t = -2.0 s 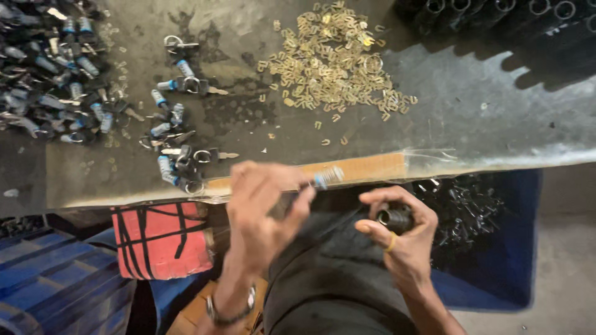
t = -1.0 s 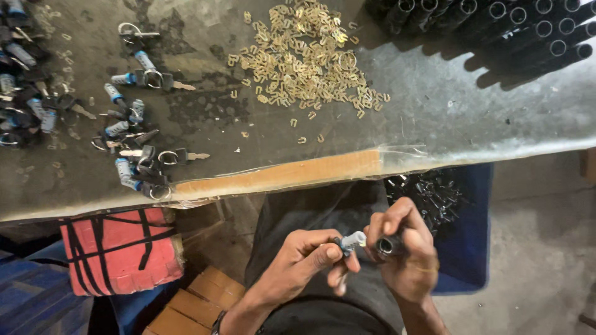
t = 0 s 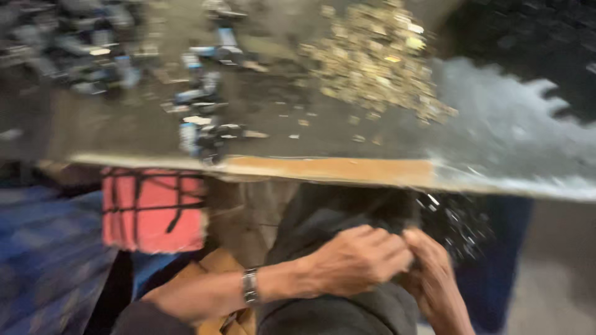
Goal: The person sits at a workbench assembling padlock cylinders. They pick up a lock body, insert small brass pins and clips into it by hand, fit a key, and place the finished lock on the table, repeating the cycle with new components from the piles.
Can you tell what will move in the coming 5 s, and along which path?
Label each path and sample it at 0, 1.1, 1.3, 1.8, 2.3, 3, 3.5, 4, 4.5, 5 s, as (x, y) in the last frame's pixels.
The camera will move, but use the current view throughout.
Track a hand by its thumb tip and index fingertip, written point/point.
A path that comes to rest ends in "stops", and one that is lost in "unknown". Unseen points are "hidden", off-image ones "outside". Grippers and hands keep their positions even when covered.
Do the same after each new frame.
silver and blue lock cylinder with keys: (190, 136) (373, 202) (379, 200) (331, 170) (337, 168) (326, 162) (340, 148) (336, 137) (363, 162) (376, 220)
left hand: (405, 271)/(399, 257) (360, 220)/(365, 195) (357, 188)/(358, 167) (332, 178)/(336, 164) (333, 173)/(335, 159) (319, 167)/(314, 156) (337, 169)/(338, 146) (298, 184)/(303, 181) (310, 187)/(319, 180) (338, 200)/(342, 194)
right hand: (417, 236)/(412, 245) (386, 207)/(362, 205) (384, 213)/(369, 203) (390, 206)/(405, 182) (462, 20)/(509, 4) (356, 203)/(363, 166) (393, 201)/(398, 198) (335, 173)/(352, 140) (358, 173)/(380, 185) (369, 232)/(365, 215)

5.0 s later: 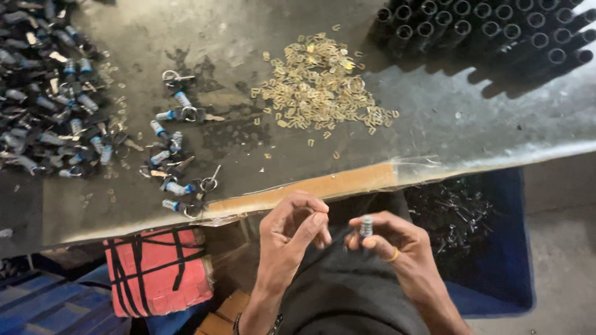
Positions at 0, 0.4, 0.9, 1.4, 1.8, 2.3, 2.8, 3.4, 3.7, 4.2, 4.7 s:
silver and blue lock cylinder with keys: (366, 228) (361, 231) (362, 229) (359, 247) (317, 224) (309, 216) (342, 212) (342, 211) (346, 218) (376, 240) (377, 255)
black tubular lock housing: hidden hidden hidden hidden hidden (425, 69) (430, 216) (411, 213) (405, 232) (405, 242) (403, 255)
left hand: (322, 218)/(324, 211) (339, 227)/(338, 211) (352, 228)/(348, 221) (364, 253)/(364, 238) (315, 229)/(317, 222) (303, 212)/(322, 212) (336, 222)/(360, 205) (323, 223)/(357, 212) (328, 224)/(337, 246) (365, 246)/(358, 262) (366, 265)/(359, 258)
right hand: (362, 241)/(356, 225) (363, 244)/(356, 230) (366, 241)/(358, 229) (363, 260)/(364, 259) (403, 102)/(409, 99) (411, 70)/(432, 52) (432, 224)/(413, 211) (420, 226)/(415, 208) (430, 231)/(409, 220) (418, 232)/(409, 230) (390, 241)/(399, 245)

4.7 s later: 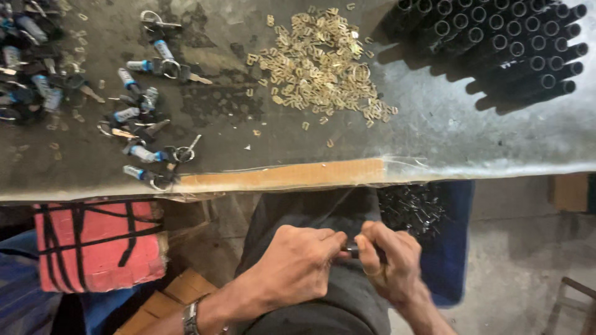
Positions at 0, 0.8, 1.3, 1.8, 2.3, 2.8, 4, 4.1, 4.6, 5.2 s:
silver and blue lock cylinder with keys: (152, 155) (177, 165) (191, 171) (372, 232) (378, 241) (362, 241) (364, 257) (364, 260) (341, 231) (355, 230)
black tubular lock housing: hidden hidden hidden hidden hidden hidden (590, 108) (590, 108) (576, 100) (475, 243)
left hand: (335, 258)/(330, 251) (180, 169)/(168, 162) (208, 165)/(199, 153) (357, 309)/(354, 287) (328, 199)/(330, 190) (342, 239)/(345, 215) (364, 260)/(368, 247) (365, 271)/(366, 252) (337, 228)/(336, 230) (341, 232)/(368, 218)
right hand: (361, 236)/(368, 241) (530, 285)/(518, 266) (363, 249)/(348, 234) (357, 234)/(331, 229) (385, 239)/(360, 243) (368, 251)/(347, 236) (362, 261)/(354, 257) (373, 263)/(368, 251) (547, 102)/(574, 102) (478, 249)/(450, 226)

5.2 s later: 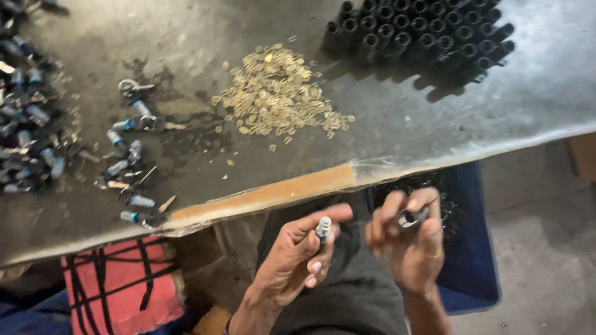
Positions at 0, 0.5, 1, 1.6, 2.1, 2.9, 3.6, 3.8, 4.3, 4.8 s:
silver and blue lock cylinder with keys: (323, 230) (339, 248) (350, 254) hidden hidden hidden hidden hidden hidden hidden
black tubular lock housing: (412, 218) (370, 247) (368, 254) (428, 244) hidden hidden hidden hidden hidden hidden
silver and blue lock cylinder with keys: (131, 217) (131, 217) (131, 217) (131, 217) (251, 217) (340, 250) (347, 228) (350, 223) (346, 232) (343, 235)
left hand: (309, 234)/(341, 218) (329, 254)/(340, 277) (341, 265)/(324, 265) (279, 248)/(273, 226) (233, 223)/(244, 208) (290, 229)/(287, 221) (315, 234)/(315, 229) (319, 238)/(318, 228) (324, 235)/(326, 227) (331, 239)/(327, 231)
right hand: (437, 225)/(414, 210) (395, 236)/(387, 232) (382, 236)/(381, 238) (422, 217)/(424, 220) (320, 226)/(292, 230) (330, 266)/(330, 241) (346, 238)/(336, 226) (355, 228)/(334, 218) (352, 239)/(341, 232) (351, 241)/(347, 241)

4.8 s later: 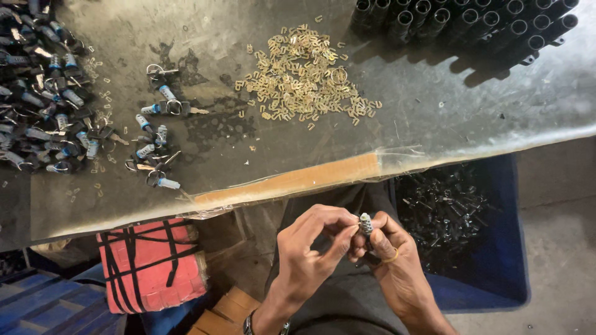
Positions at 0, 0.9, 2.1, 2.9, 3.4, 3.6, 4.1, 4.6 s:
silver and blue lock cylinder with keys: (366, 225) (349, 236) (359, 230) (368, 251) hidden hidden hidden hidden
black tubular lock housing: hidden hidden (400, 239) (388, 244) (477, 220) hidden hidden hidden
silver and blue lock cylinder with keys: (166, 92) (166, 92) (166, 92) (166, 92) (166, 92) (160, 78) (325, 197) (364, 220)
silver and blue lock cylinder with keys: (153, 110) (153, 110) (153, 110) (153, 110) (153, 110) (153, 110) (153, 110) (182, 114)
left hand: (354, 228)/(351, 220) (343, 243)/(351, 230) (346, 233)/(353, 258) (368, 258)/(363, 249) (160, 128)/(154, 123) (177, 76)/(153, 86) (319, 207)/(308, 192) (206, 121)/(185, 99)
right hand: (375, 231)/(371, 231) (406, 210)/(412, 198) (424, 232)/(412, 221) (390, 219)/(393, 230) (461, 199)/(474, 198) (440, 193)/(444, 185) (319, 200)/(319, 188) (368, 222)/(346, 222)

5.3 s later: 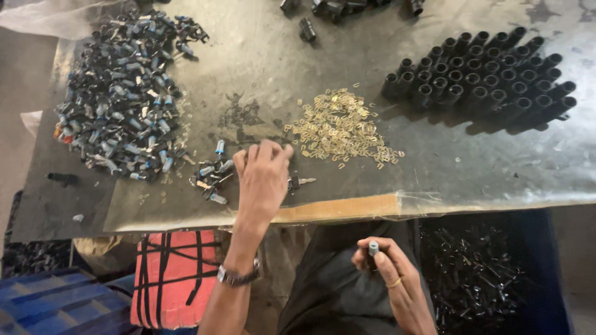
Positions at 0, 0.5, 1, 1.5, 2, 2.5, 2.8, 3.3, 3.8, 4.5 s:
silver and blue lock cylinder with keys: (373, 249) (376, 249) (378, 249) (379, 255) (381, 259) (378, 260) (378, 261) (348, 251) (344, 235) (366, 274)
silver and blue lock cylinder with keys: (289, 183) (289, 188) (276, 181) stops
black tubular lock housing: hidden hidden hidden hidden hidden hidden hidden hidden outside (410, 285)
left hand: (288, 159)/(292, 145) (282, 175)/(285, 151) (352, 229)/(343, 209) (356, 246)/(353, 242) (366, 253)/(365, 247) (368, 257)/(364, 247) (369, 259)/(364, 251) (347, 252)/(351, 246) (344, 236)/(350, 231) (345, 270)/(347, 300)
right hand: (378, 254)/(363, 248) (373, 256)/(368, 243) (374, 257)/(373, 245) (368, 269)/(380, 257) (376, 274)/(385, 264) (373, 275)/(380, 263) (373, 278)/(381, 266) (424, 234)/(428, 216) (563, 112)/(586, 103) (430, 274)/(416, 273)

